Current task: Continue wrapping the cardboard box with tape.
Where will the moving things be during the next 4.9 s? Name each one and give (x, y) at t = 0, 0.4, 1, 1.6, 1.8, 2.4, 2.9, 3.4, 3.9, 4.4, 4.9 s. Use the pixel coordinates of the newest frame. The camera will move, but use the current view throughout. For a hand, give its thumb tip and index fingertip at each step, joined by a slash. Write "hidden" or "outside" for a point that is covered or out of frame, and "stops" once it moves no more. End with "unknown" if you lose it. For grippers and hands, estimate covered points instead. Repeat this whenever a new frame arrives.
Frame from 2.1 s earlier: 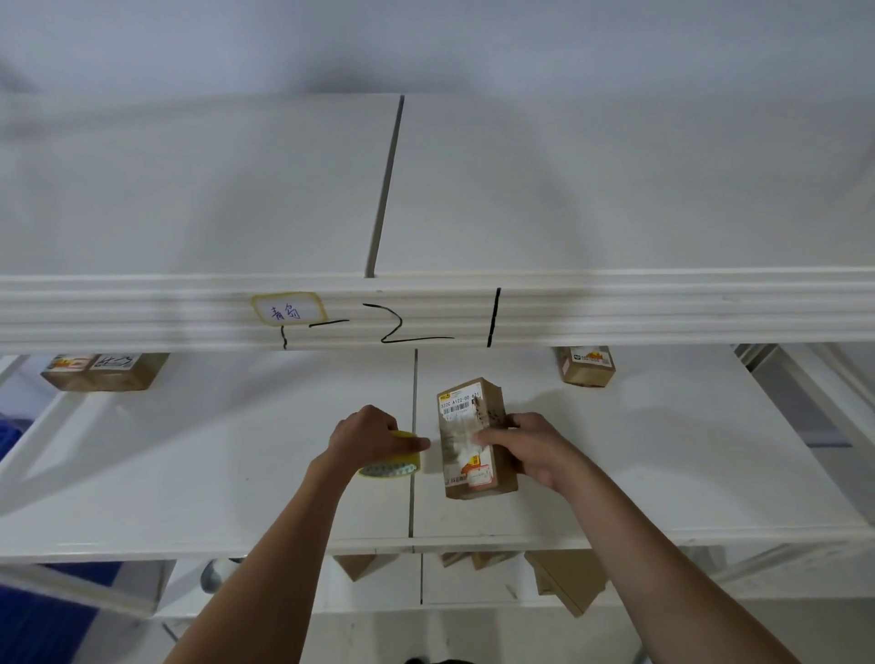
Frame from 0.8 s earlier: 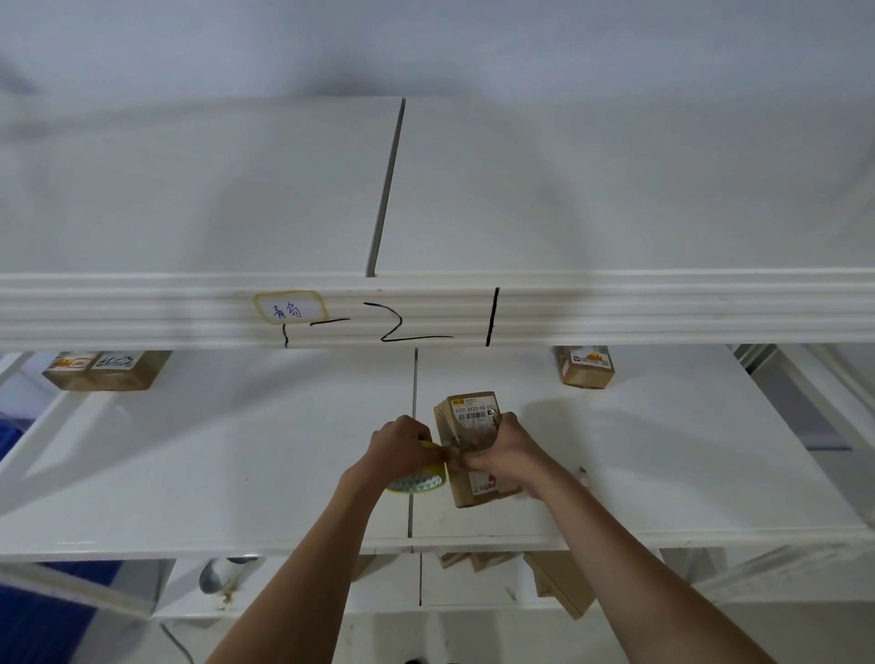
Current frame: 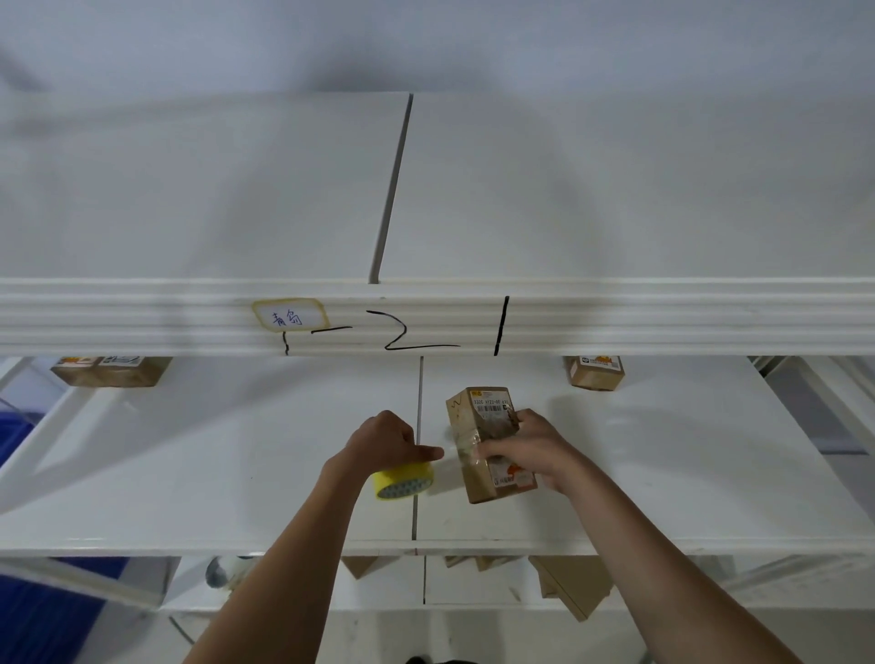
small cardboard box with shipping label: (489, 444) (482, 439) (477, 448) (487, 454) (490, 445) (496, 448) (507, 460) (504, 469) (501, 475) stops
yellow tape roll: (403, 478) (418, 468) (426, 465) (421, 473) (408, 469) (427, 469) (432, 477) stops
left hand: (440, 448)/(408, 457) (450, 438)/(423, 450) (461, 439)/(437, 450) (451, 450)/(426, 456) (449, 448)/(410, 455) (469, 448)/(433, 453) (458, 454)/(432, 466) (455, 467)/(436, 466) stops
right hand: (473, 454)/(492, 428) (476, 444)/(483, 425) (460, 443)/(468, 434) (483, 456)/(486, 446) (490, 448)/(490, 438) (478, 439)/(490, 435) (491, 456)/(500, 455) (490, 468)/(502, 466) (490, 468)/(523, 471) (558, 456)/(580, 463) (583, 478)/(593, 484)

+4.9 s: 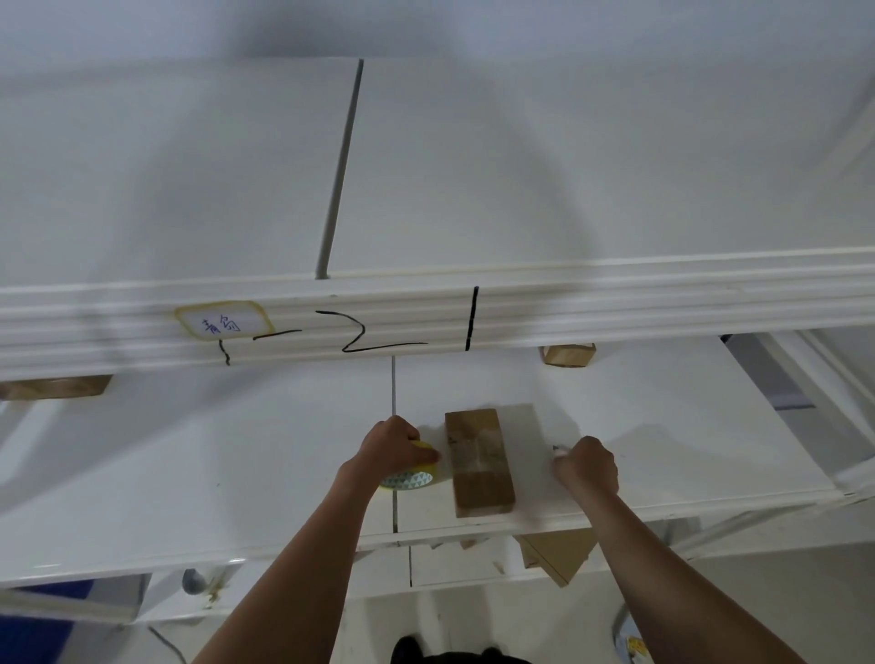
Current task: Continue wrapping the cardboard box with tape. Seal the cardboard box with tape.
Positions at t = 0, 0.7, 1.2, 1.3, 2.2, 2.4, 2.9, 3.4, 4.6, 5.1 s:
yellow tape roll: (409, 468) (407, 469) (404, 469) (404, 469) (407, 468) (407, 468) (407, 469) (405, 474) (416, 476) (424, 508)
small pink cutter: (559, 450) (458, 432) (456, 447) (456, 447) (455, 450) (456, 456) (462, 456) (463, 440) hidden (542, 465)
left hand: (435, 450)/(418, 450) (434, 452)/(412, 457) (430, 449)/(414, 456) (430, 449)/(415, 454) (431, 448)/(414, 456) (431, 447)/(415, 455) (433, 448)/(424, 439) (430, 447)/(436, 448) (408, 435)/(419, 434) (422, 460)/(429, 462)
right hand: (561, 456)/(570, 461) (452, 427)/(463, 428) (443, 443)/(451, 440) (443, 443)/(450, 443) (444, 453)/(451, 452) (446, 457)/(453, 454) (452, 449)/(454, 443) (466, 432)/(466, 428) (538, 441)/(547, 439) (434, 457)/(431, 459)

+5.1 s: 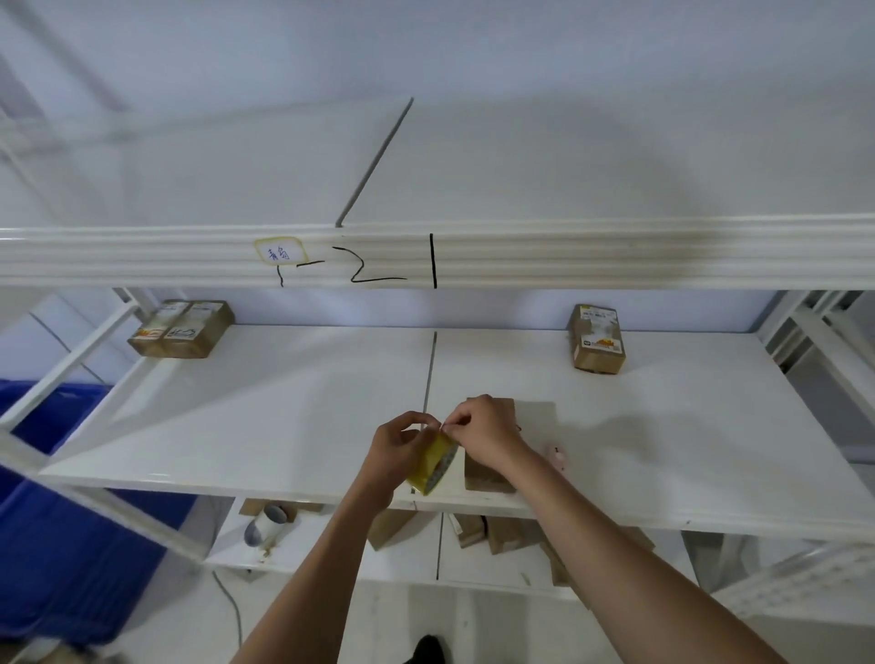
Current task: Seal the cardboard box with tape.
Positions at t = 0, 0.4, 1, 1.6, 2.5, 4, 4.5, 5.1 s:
yellow tape roll: (432, 461) (422, 468) (331, 500) (307, 525) (307, 541) (294, 530) stops
left hand: (434, 419)/(440, 423) (430, 465)/(428, 434) (328, 477)/(328, 467) (281, 520)/(291, 502) (290, 505)/(284, 511) (295, 471)/(295, 494) (410, 440)/(416, 444) (470, 437)/(467, 443)
right hand: (445, 421)/(444, 424) (441, 430)/(437, 433) (338, 454)/(339, 449) (306, 476)/(299, 474) (309, 461)/(301, 466) (341, 439)/(348, 425) (468, 420)/(487, 406) (496, 435)/(521, 428)

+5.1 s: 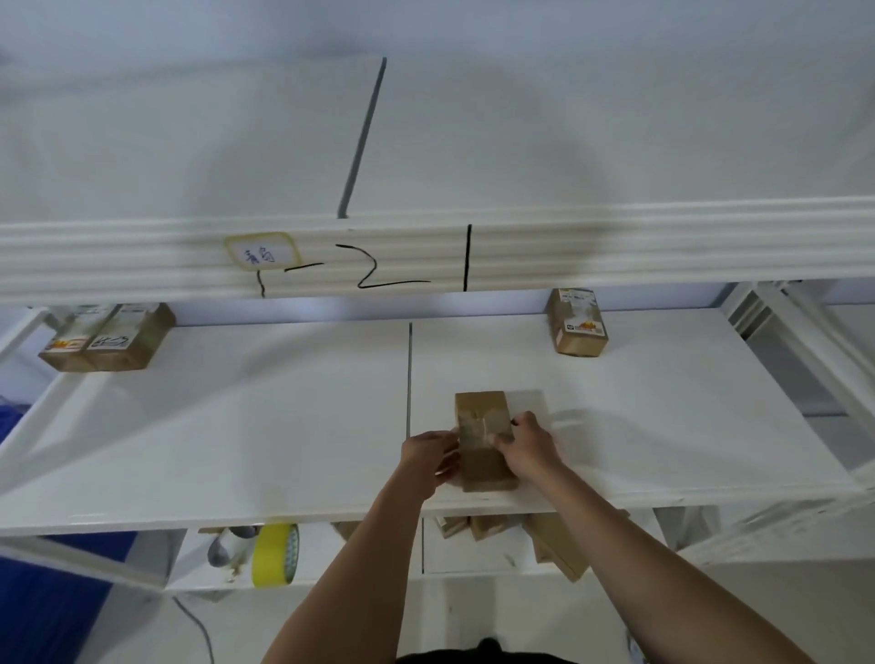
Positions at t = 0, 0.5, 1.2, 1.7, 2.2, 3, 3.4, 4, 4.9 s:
small cardboard box with shipping label: (484, 440) (482, 440) (476, 436) (466, 420) (463, 401) (488, 376) (490, 384) (485, 387) (489, 413)
left hand: (463, 437)/(459, 442) (464, 432)/(465, 446) (454, 428)/(455, 441) (446, 389)/(443, 401) (446, 356)/(452, 397) (478, 379)/(481, 369) (481, 389)/(444, 359) (486, 403)/(479, 388) (479, 384)/(480, 396)
right hand: (490, 432)/(513, 421) (488, 434)/(508, 424) (483, 431)/(501, 421) (479, 389)/(478, 403) (481, 359)/(469, 392) (488, 365)/(492, 366) (491, 377)/(508, 380) (513, 366)/(519, 363) (497, 369)/(506, 373)

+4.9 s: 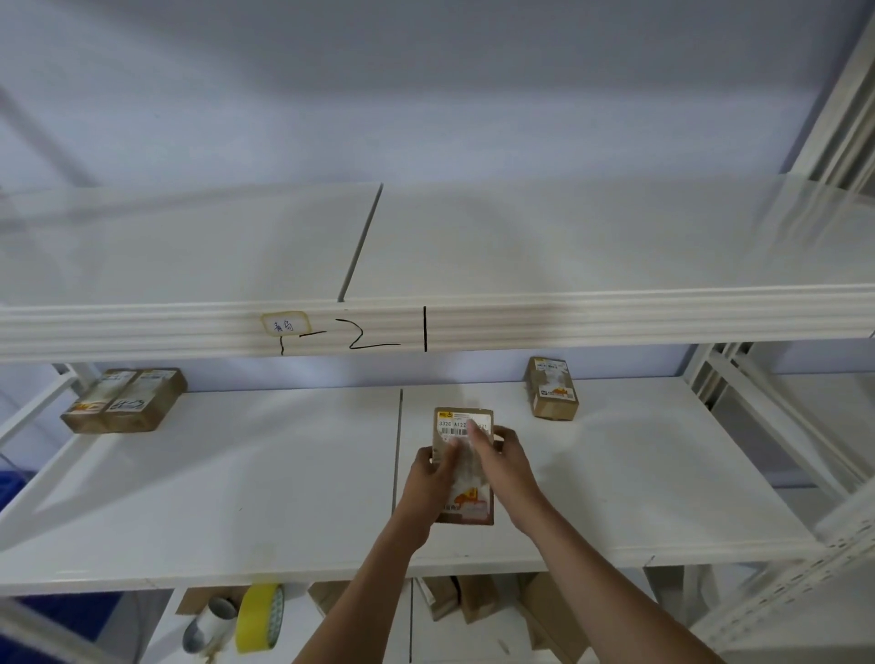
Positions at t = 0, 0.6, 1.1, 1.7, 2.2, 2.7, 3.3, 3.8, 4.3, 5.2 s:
small cardboard box with shipping label: (463, 464) (470, 464) (466, 469) (458, 467) (450, 452) (459, 465) (465, 469) (469, 478) (477, 470) (464, 452)
left hand: (453, 436)/(456, 449) (452, 435)/(457, 449) (443, 435)/(456, 454) (433, 438)/(450, 466) (464, 441)/(446, 435) (445, 443)/(453, 451) (444, 438)/(449, 453) (454, 421)/(454, 448) (455, 431)/(450, 427) (446, 434)/(440, 423)
right hand: (469, 423)/(479, 428) (492, 413)/(482, 419) (487, 419)/(478, 432) (459, 447)/(463, 463) (486, 433)/(481, 453) (470, 444)/(474, 454) (465, 451)/(472, 464) (477, 425)/(468, 455) (489, 431)/(504, 454) (485, 423)/(481, 422)

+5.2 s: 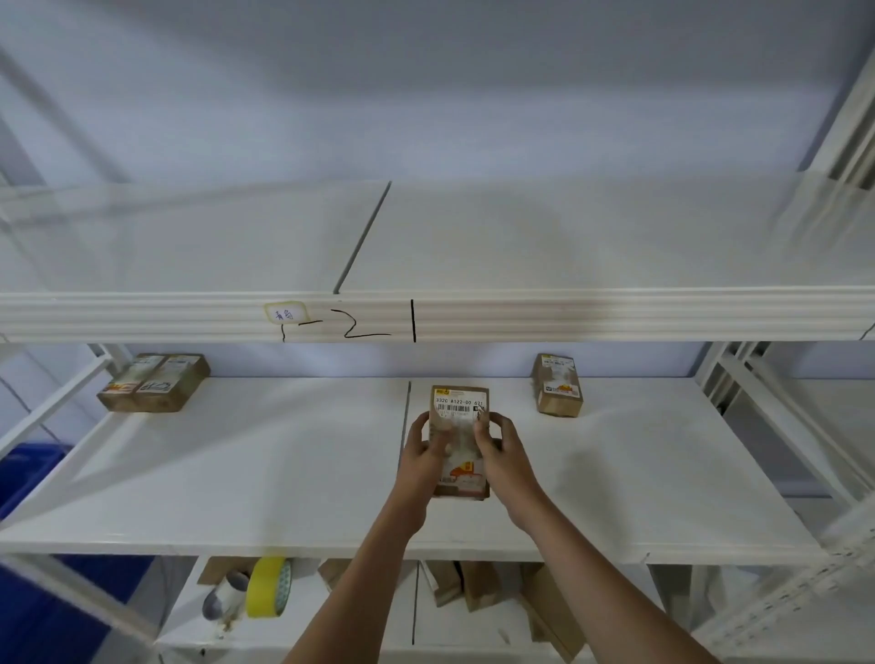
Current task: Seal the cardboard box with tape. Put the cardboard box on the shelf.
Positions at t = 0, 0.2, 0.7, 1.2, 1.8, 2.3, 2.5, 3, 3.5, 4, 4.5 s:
small cardboard box with shipping label: (459, 441) (438, 438) (293, 456) (128, 490) (114, 429) (130, 427) (131, 442) (137, 447) (162, 420) (191, 383) (191, 376)
left hand: (443, 423)/(439, 413) (420, 420)/(412, 409) (273, 447)/(264, 433) (95, 481)/(92, 469) (84, 432)/(84, 426) (109, 430)/(112, 421) (108, 442)/(116, 433) (105, 472)/(127, 448) (122, 454)/(159, 428) (178, 409)/(182, 385) (182, 392)/(183, 370)
right hand: (480, 414)/(478, 414) (454, 413)/(454, 407) (312, 425)/(310, 416) (148, 454)/(154, 446) (133, 402)/(138, 405) (148, 401)/(163, 409) (141, 423)/(162, 431) (129, 472)/(159, 434) (160, 455)/(184, 419) (191, 407)/(210, 381) (188, 394)/(212, 363)

